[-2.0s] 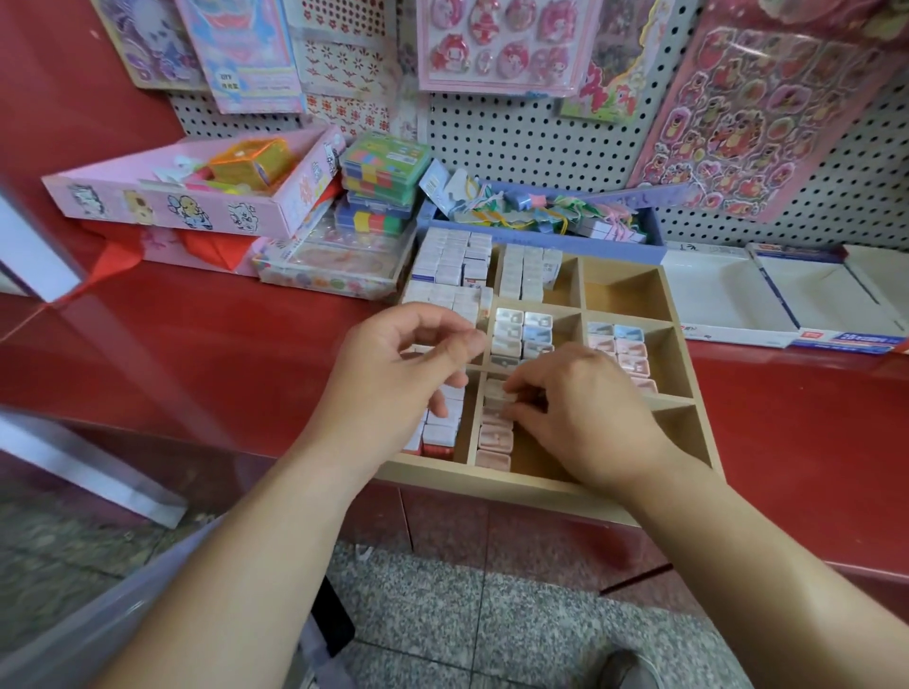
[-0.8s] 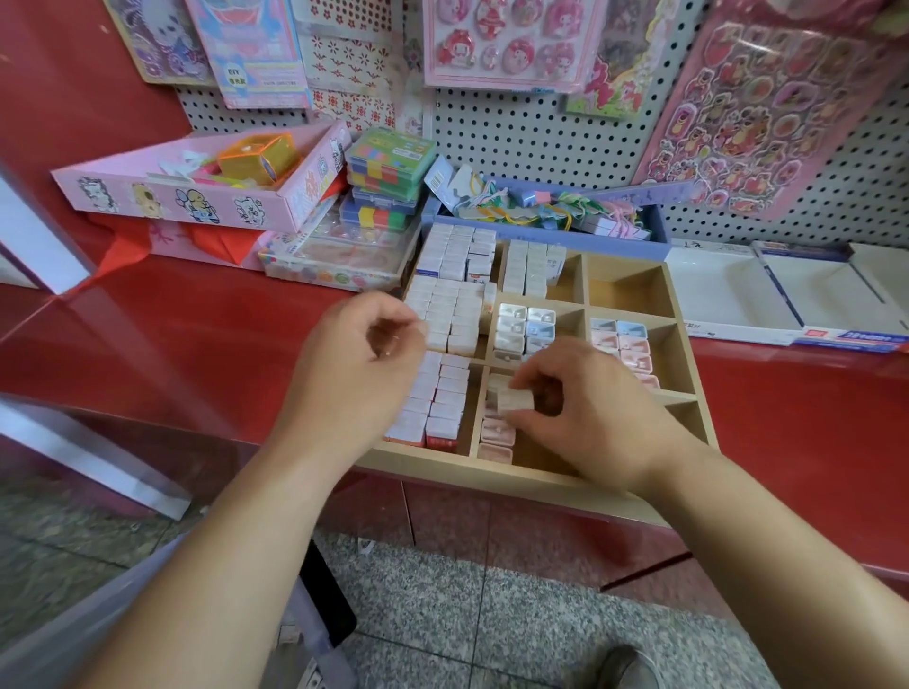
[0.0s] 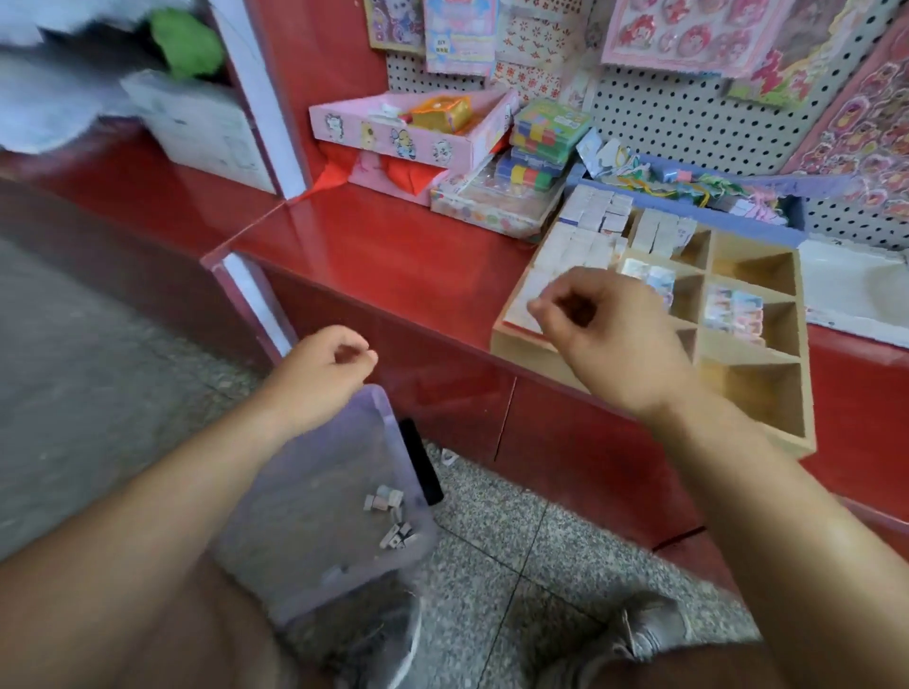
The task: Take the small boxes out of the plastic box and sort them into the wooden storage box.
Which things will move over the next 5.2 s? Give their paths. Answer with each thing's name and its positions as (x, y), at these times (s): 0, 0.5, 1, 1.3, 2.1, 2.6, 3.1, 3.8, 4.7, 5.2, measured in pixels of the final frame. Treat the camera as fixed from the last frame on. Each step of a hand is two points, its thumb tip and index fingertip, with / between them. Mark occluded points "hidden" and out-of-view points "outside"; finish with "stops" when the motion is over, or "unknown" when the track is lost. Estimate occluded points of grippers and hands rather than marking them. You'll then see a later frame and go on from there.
handful of small boxes: (396, 536) (396, 536) (396, 536) (381, 551) (395, 536) (400, 536) (400, 529) (401, 529) (368, 462) (530, 422)
small pink box: hidden hidden hidden hidden hidden hidden hidden hidden (372, 473) (544, 446)
left hand: (377, 352)/(374, 357) (297, 531)/(298, 532) (323, 586)/(332, 580) (363, 570)/(368, 563) (401, 557)/(395, 535) (411, 549)/(401, 528) (411, 530)/(404, 517) (407, 531)/(405, 519) (374, 451)/(384, 433) (565, 414)/(576, 397)
right hand: (534, 300)/(537, 316) (386, 498)/(383, 480) (380, 490)/(379, 483) (381, 489)/(378, 483) (384, 488)/(379, 484) (385, 489)/(378, 485) (385, 489)/(379, 487) (386, 488)/(378, 487) (387, 454)/(367, 430) (560, 420)/(562, 424)

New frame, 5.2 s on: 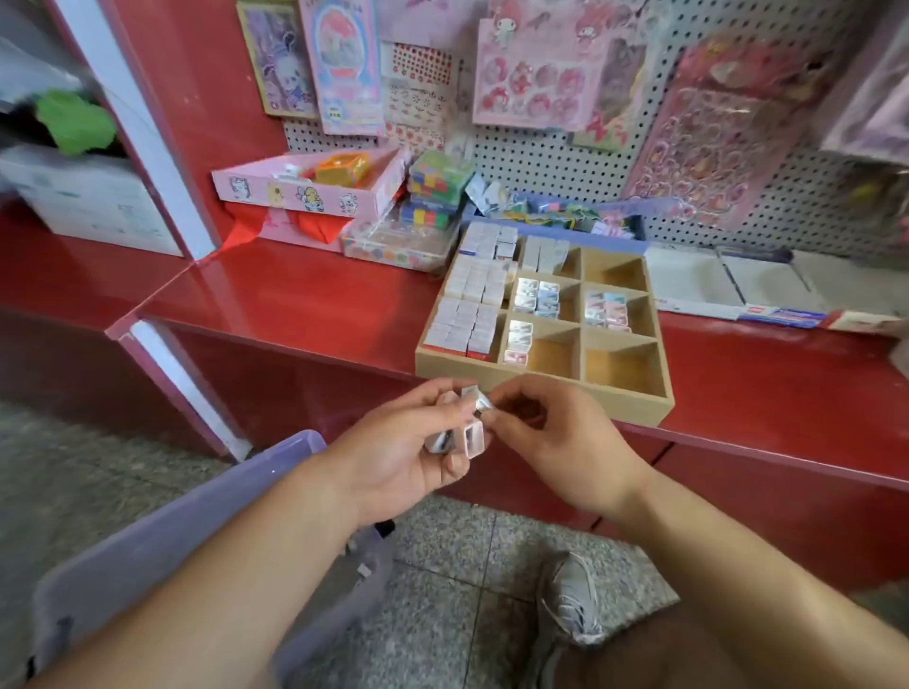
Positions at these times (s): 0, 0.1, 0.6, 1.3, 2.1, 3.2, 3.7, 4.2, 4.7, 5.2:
handful of small boxes: (460, 423) (495, 415) (478, 340) (476, 324) (467, 314) (509, 323) (493, 310) stops
small white box: (479, 399) (516, 393) (540, 349) hidden hidden hidden hidden hidden hidden hidden
small pink box: (473, 439) (510, 429) (490, 343) (489, 328) (514, 355) hidden (515, 360) stops
small pale blue box: hidden hidden hidden hidden hidden (569, 305) (557, 334) (546, 339) (539, 344) (540, 334)
small pink and white box: hidden hidden hidden hidden hidden (504, 313) (487, 300) (486, 307) (492, 309) (494, 310)
left hand: (483, 406)/(491, 393) (519, 394)/(524, 386) (491, 318)/(490, 311) (485, 305)/(493, 299) (478, 302)/(481, 292) (519, 315)/(531, 307) (505, 300)/(514, 294) (507, 308)/(513, 292) (506, 314)/(511, 295) (504, 316)/(513, 297)
right hand: (481, 413)/(484, 416) (521, 407)/(524, 412) (537, 361)/(556, 358) (514, 320)/(521, 323) (523, 358)/(523, 359) (564, 317)/(562, 296) (546, 342)/(549, 330) (538, 337)/(547, 332) (539, 338)/(537, 336) (544, 326)/(541, 321)

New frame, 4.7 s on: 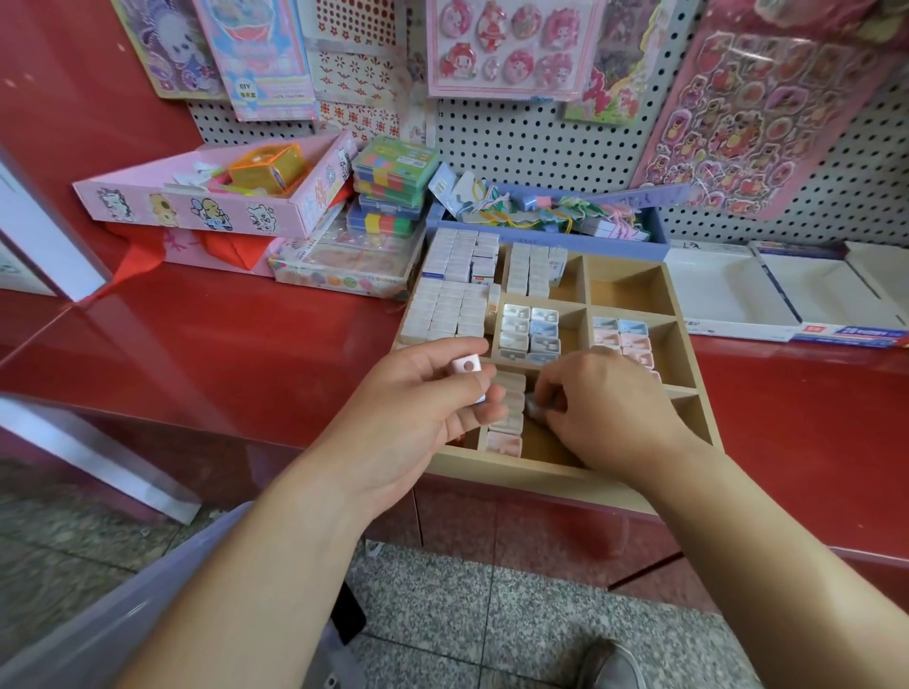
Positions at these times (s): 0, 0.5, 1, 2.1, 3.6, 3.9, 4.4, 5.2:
handful of small boxes: (469, 376) (470, 379) (497, 416) (459, 391) hidden hidden hidden hidden
small pink and white box: (467, 365) (469, 366) (507, 400) (539, 415) stops
small blue and white box: hidden hidden hidden (453, 394) (538, 382) (539, 387) hidden hidden
small blue and white box: hidden hidden hidden (473, 382) (469, 370) (468, 370) (516, 396) (550, 395)
left hand: (485, 383)/(491, 350) (482, 384)/(495, 352) (520, 430)/(518, 356) (468, 372)/(484, 368) (466, 389)/(485, 346) (467, 388)/(482, 344) (497, 410)/(525, 385) (397, 350)/(405, 337)
right hand: (534, 398)/(532, 395) (541, 385)/(536, 379) (513, 398)/(537, 400) (544, 381)/(549, 383) (545, 388)/(545, 391) (549, 386)/(544, 391) (525, 414)/(511, 406) (547, 396)/(554, 392)

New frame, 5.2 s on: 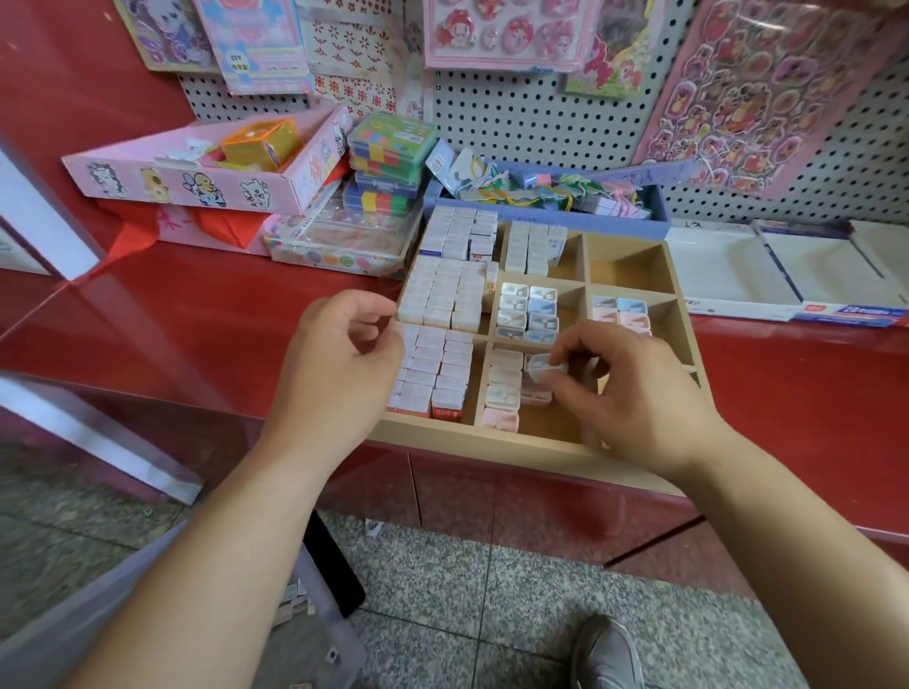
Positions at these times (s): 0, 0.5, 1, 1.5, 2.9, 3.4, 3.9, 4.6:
small blue and white box: (547, 371) (533, 385) hidden hidden hidden hidden hidden hidden
handful of small boxes: hidden (289, 599) (289, 599) (289, 599) (322, 618) (322, 642) (314, 665) (245, 603)
left hand: (393, 326)/(401, 312) (408, 353)/(388, 330) (160, 596)/(157, 591) (269, 658)/(248, 591) (334, 621)/(326, 607) (308, 647)/(318, 637) (312, 677)/(321, 662) (279, 611)/(287, 574)
right hand: (544, 372)/(551, 368) (532, 397)/(537, 389) (298, 610)/(292, 597) (278, 625)/(281, 570) (301, 629)/(290, 590) (300, 626)/(289, 590) (302, 627)/(292, 592) (297, 596)/(261, 568)

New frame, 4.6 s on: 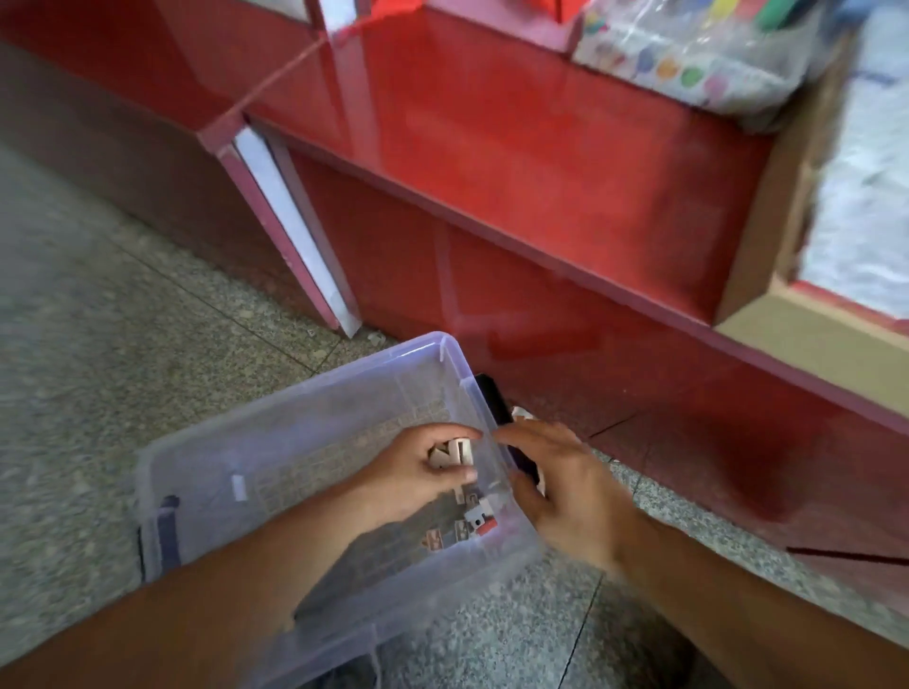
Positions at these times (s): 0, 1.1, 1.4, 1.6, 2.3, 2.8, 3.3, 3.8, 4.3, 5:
handful of small boxes: (452, 456) outside outside outside outside hidden hidden hidden hidden hidden
left hand: (481, 475)/(490, 442) outside outside outside outside outside outside outside outside (881, 188)/outside
right hand: (515, 470)/(485, 430) outside outside outside outside outside outside outside outside outside

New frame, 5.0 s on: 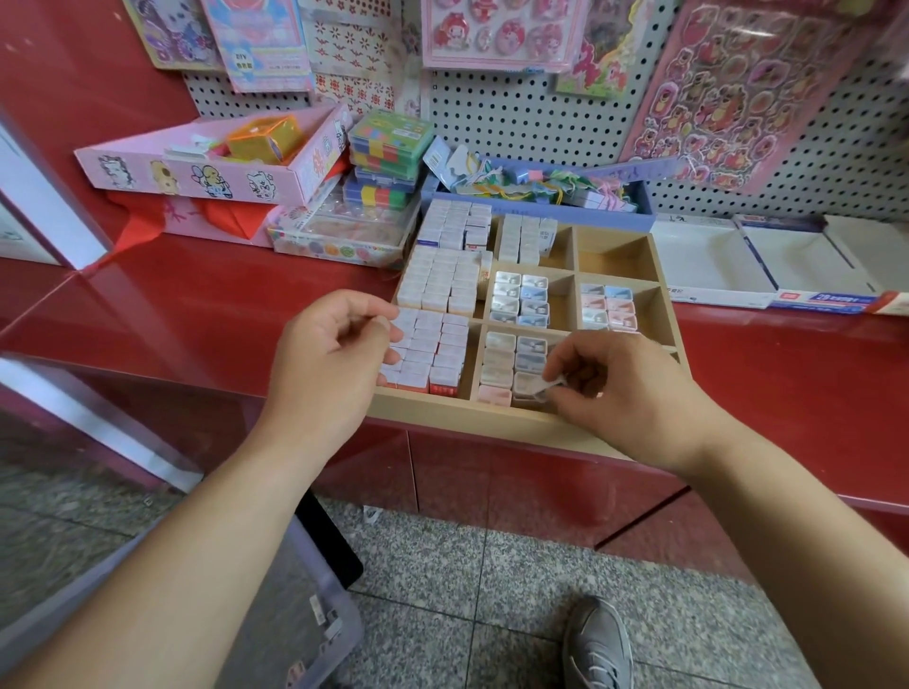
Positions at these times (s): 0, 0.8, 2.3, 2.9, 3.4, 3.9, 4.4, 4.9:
small blue and white box: (548, 386) (526, 398) hidden hidden hidden hidden hidden hidden
handful of small boxes: hidden hidden (240, 674) (251, 649) (258, 625) (269, 619) (246, 623) (159, 619)
left hand: (372, 326)/(395, 319) (392, 331)/(383, 329) outside (307, 676)/(299, 619) (332, 649)/(316, 612) (337, 626)/(325, 599) (305, 629)/(311, 612) (276, 581)/(302, 563)
right hand: (546, 391)/(549, 385) (547, 397)/(529, 411) (286, 616)/(288, 592) (285, 614)/(283, 596) (292, 613)/(284, 596) (294, 614)/(285, 603) (297, 619)/(276, 600) (282, 550)/(272, 537)

